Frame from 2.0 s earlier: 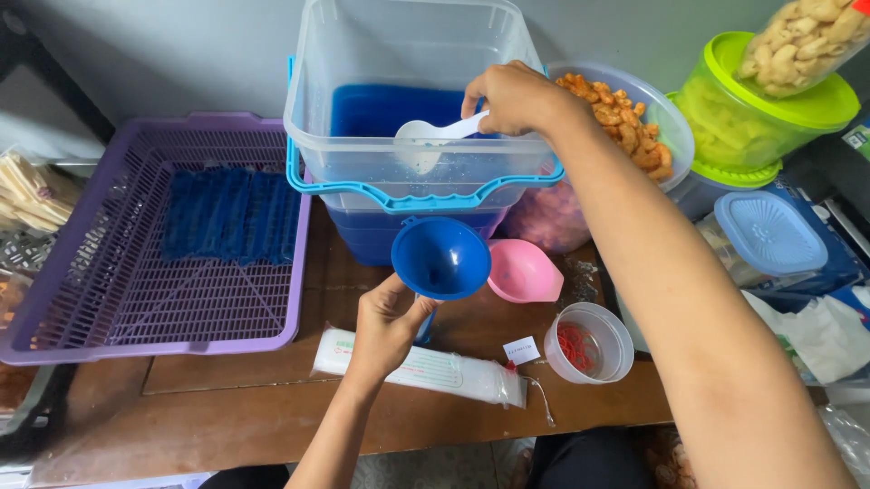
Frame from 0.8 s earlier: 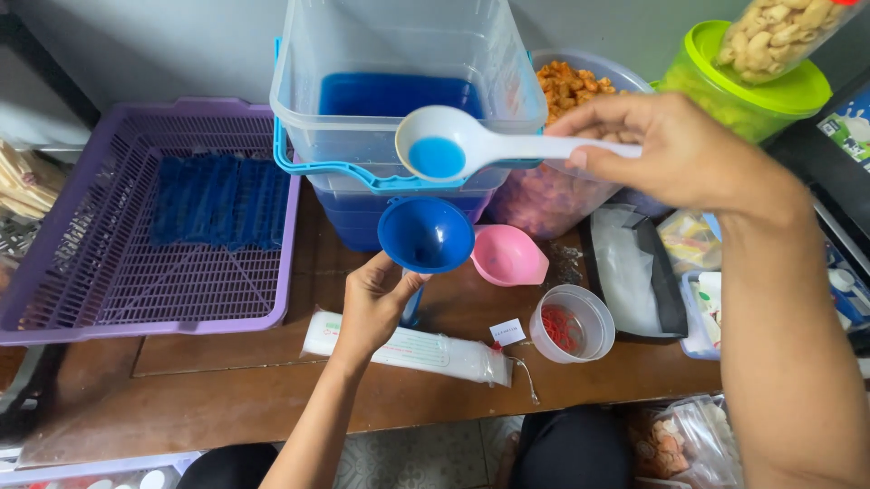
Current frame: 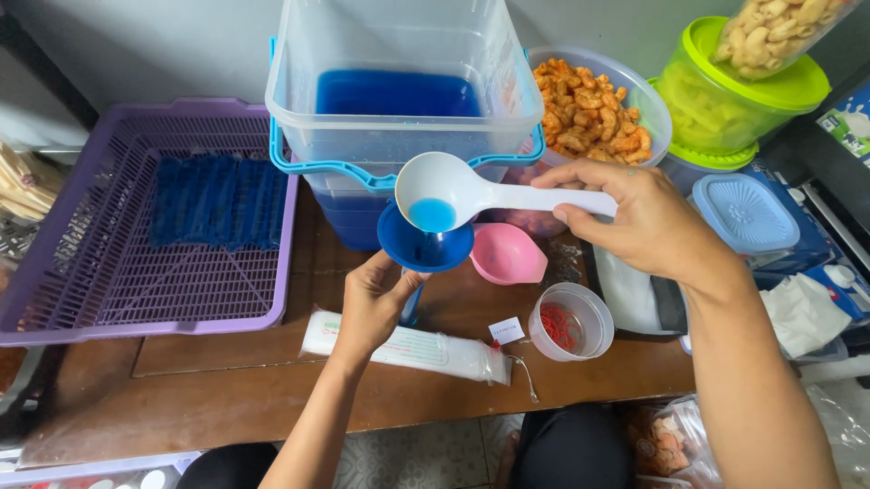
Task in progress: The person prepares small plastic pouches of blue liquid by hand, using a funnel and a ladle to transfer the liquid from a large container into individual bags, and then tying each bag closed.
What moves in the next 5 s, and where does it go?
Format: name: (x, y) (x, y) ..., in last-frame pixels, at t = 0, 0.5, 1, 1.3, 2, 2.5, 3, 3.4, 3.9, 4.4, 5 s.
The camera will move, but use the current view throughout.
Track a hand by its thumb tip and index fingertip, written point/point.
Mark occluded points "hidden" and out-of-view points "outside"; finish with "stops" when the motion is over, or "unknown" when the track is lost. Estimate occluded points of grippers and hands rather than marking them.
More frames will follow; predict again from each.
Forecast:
white plastic ladle: (487, 194) (487, 191) (482, 74) (477, 62) (526, 279) (507, 274) (523, 299) stops
blue plastic funnel: (426, 242) (424, 238) (418, 230) (413, 232) (431, 248) (458, 252) (467, 254) (502, 238) (527, 248) (511, 249) (508, 245)
narrow plastic pouch of blue liquid: (411, 306) (409, 305) (408, 303) (406, 305) (415, 308) (434, 312) stops
left hand: (428, 268)/(430, 245) (427, 268)/(429, 245) (425, 269)/(423, 239) (420, 270)/(421, 244) (426, 273)/(424, 259) (449, 276)/(447, 259) (456, 279)/(452, 259) (450, 277)/(446, 263) (451, 274)/(450, 266) (445, 269)/(451, 267) (461, 285)/(445, 272)
right hand: (563, 213)/(537, 187) (561, 210)/(535, 184) (548, 104)/(536, 81) (543, 92)/(526, 71) (542, 312)/(544, 293) (505, 299)/(519, 286) (490, 237)/(480, 230) (510, 227)/(495, 219) (539, 247)/(541, 239) (534, 248)/(534, 243) (544, 320)/(551, 322)

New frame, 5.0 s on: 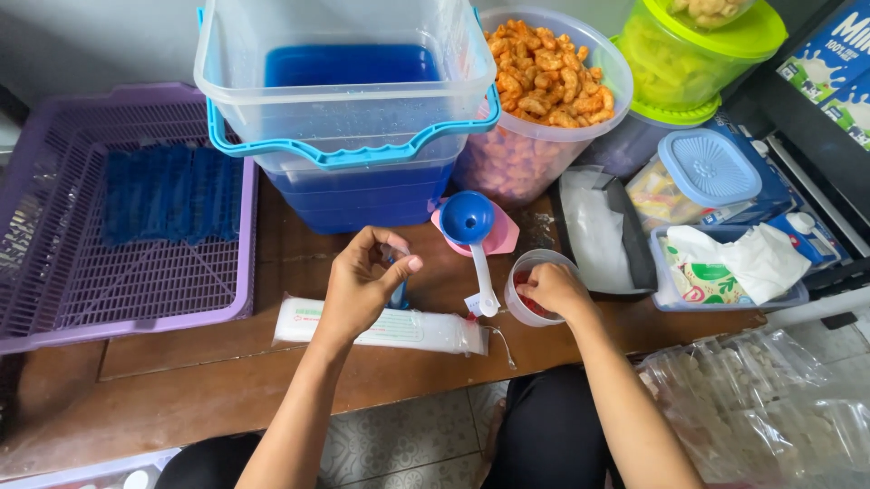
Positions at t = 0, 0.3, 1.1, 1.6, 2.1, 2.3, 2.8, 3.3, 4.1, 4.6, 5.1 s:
narrow plastic pouch of blue liquid: (398, 288) (400, 287) (395, 284) (397, 284) (394, 283) (395, 282) (432, 266) (514, 404) (511, 428) (484, 393) (465, 368)
left hand: (423, 261)/(406, 249) (414, 254)/(408, 248) (400, 243)/(410, 239) (399, 247)/(409, 243) (398, 246)/(399, 245) (399, 244)/(397, 243) (439, 230)/(434, 232) (461, 300)/(454, 311) (492, 382)/(518, 344) (452, 268)/(471, 251) (427, 265)/(426, 275)
right hand: (518, 290)/(525, 292) (529, 288)/(528, 288) (433, 250)/(432, 241) (411, 254)/(413, 246) (414, 251)/(412, 243) (407, 253)/(407, 245) (415, 288)/(412, 290) (470, 307)/(473, 325) (477, 342)/(501, 285) (461, 311)/(460, 308) (455, 262)/(459, 258)

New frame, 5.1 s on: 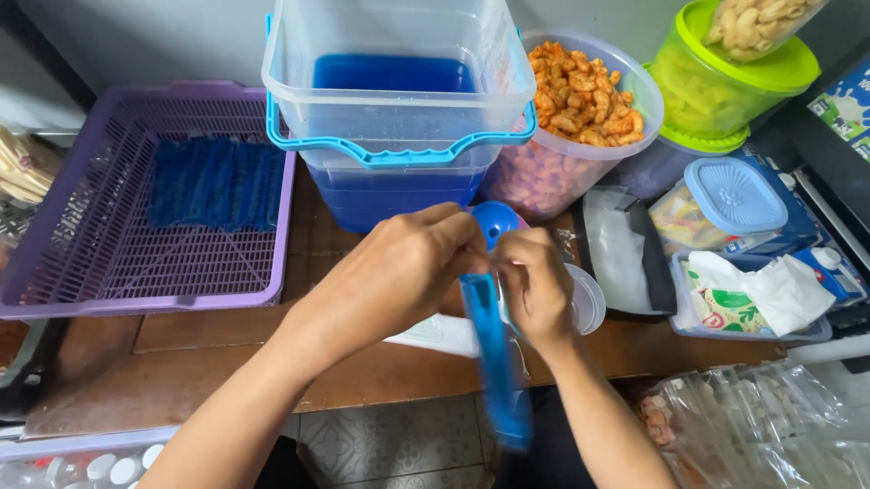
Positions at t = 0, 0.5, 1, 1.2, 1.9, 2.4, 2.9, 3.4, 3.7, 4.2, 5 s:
narrow plastic pouch of blue liquid: (495, 356) (490, 275) (413, 288) (421, 254) (436, 282) (434, 275) (420, 245) (427, 270) stops
left hand: (467, 255)/(466, 264) (482, 219)/(478, 218) (432, 235)/(431, 237) (425, 230)/(421, 233) (430, 238)/(433, 235) (427, 237)/(431, 230) (438, 261)/(436, 255) (430, 242)/(430, 237) (435, 236)/(434, 237) (432, 238)/(434, 235) (428, 241)/(434, 248)
right hand: (490, 257)/(494, 254) (438, 262)/(426, 246) (458, 236)/(454, 240) (437, 242)/(435, 234) (426, 251)/(427, 245) (440, 247)/(436, 243) (434, 239)/(429, 234) (439, 237)/(436, 232) stops

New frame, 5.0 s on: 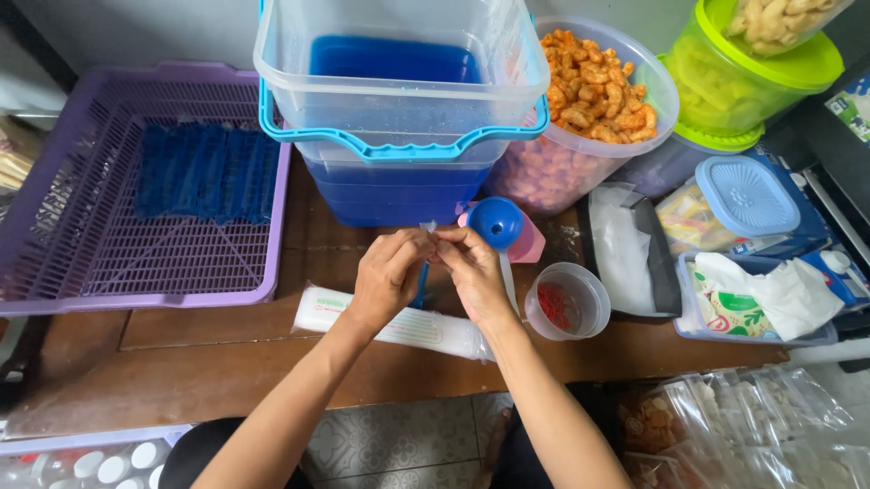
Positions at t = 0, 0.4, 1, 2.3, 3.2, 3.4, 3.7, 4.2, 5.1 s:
left hand: (426, 245)/(432, 252) (417, 239)/(421, 240) (427, 242)/(412, 236) (421, 234)/(421, 232) (425, 242)/(427, 240) (421, 244)/(426, 243) (420, 243)/(423, 245) (415, 241)/(417, 245) (412, 242)/(416, 245)

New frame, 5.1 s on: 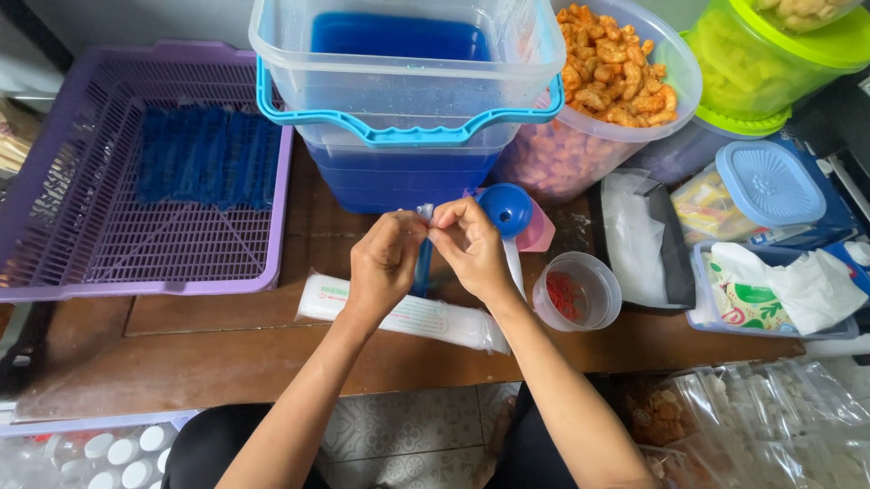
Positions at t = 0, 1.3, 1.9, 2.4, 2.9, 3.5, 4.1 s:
narrow plastic pouch of blue liquid: (423, 266) (424, 258) (432, 267) (416, 259) (427, 260) (417, 250) (409, 248)
left hand: (420, 231)/(423, 235) (395, 231)/(395, 231) (438, 240)/(434, 239) (403, 215)/(396, 220) (423, 225)/(417, 224) (400, 226)/(395, 228) (431, 230)/(427, 229)
right hand: (430, 230)/(444, 226) (447, 228)/(451, 210) (443, 225)/(433, 216) (440, 241)/(440, 224) (438, 225)/(428, 200) (450, 225)/(446, 220) (433, 230)/(432, 199)

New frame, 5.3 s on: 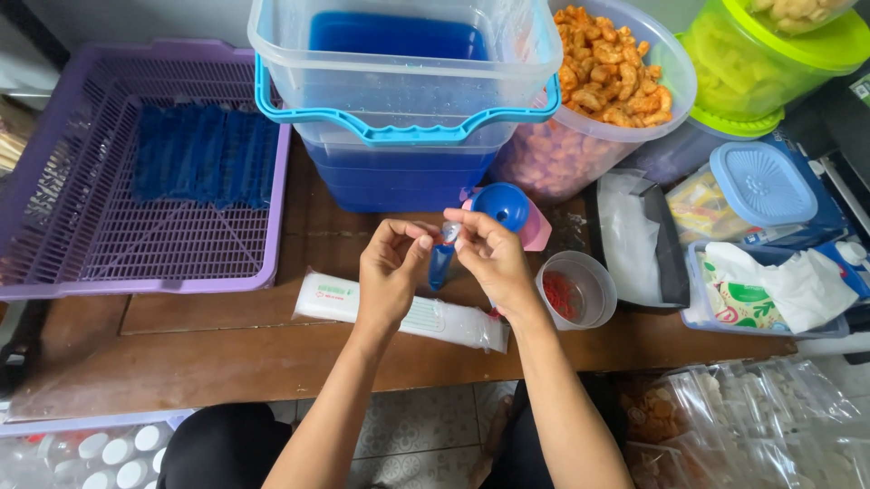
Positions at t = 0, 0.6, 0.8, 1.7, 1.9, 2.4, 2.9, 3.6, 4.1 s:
narrow plastic pouch of blue liquid: (440, 262) (432, 264) (423, 268) (426, 280) (426, 284) (429, 279) (421, 275) (420, 277) (423, 283)
red rubber band: (438, 243) (435, 247) (430, 249) hidden hidden hidden (425, 266) (425, 262) hidden
left hand: (429, 234)/(424, 234) (401, 230)/(399, 231) (411, 232)/(408, 234) (444, 259)/(440, 254) (449, 268)/(446, 261) (437, 257)/(435, 254) (418, 243)/(418, 242) (426, 250)/(426, 250) (435, 260)/(434, 258)
right hand: (455, 245)/(446, 212) (456, 246)/(452, 242) (447, 255)/(445, 251) (443, 255)/(445, 250) (438, 256)/(439, 252) (423, 275)/(437, 255) (434, 285)/(430, 282) (436, 260)/(435, 245) (433, 257)/(431, 254)

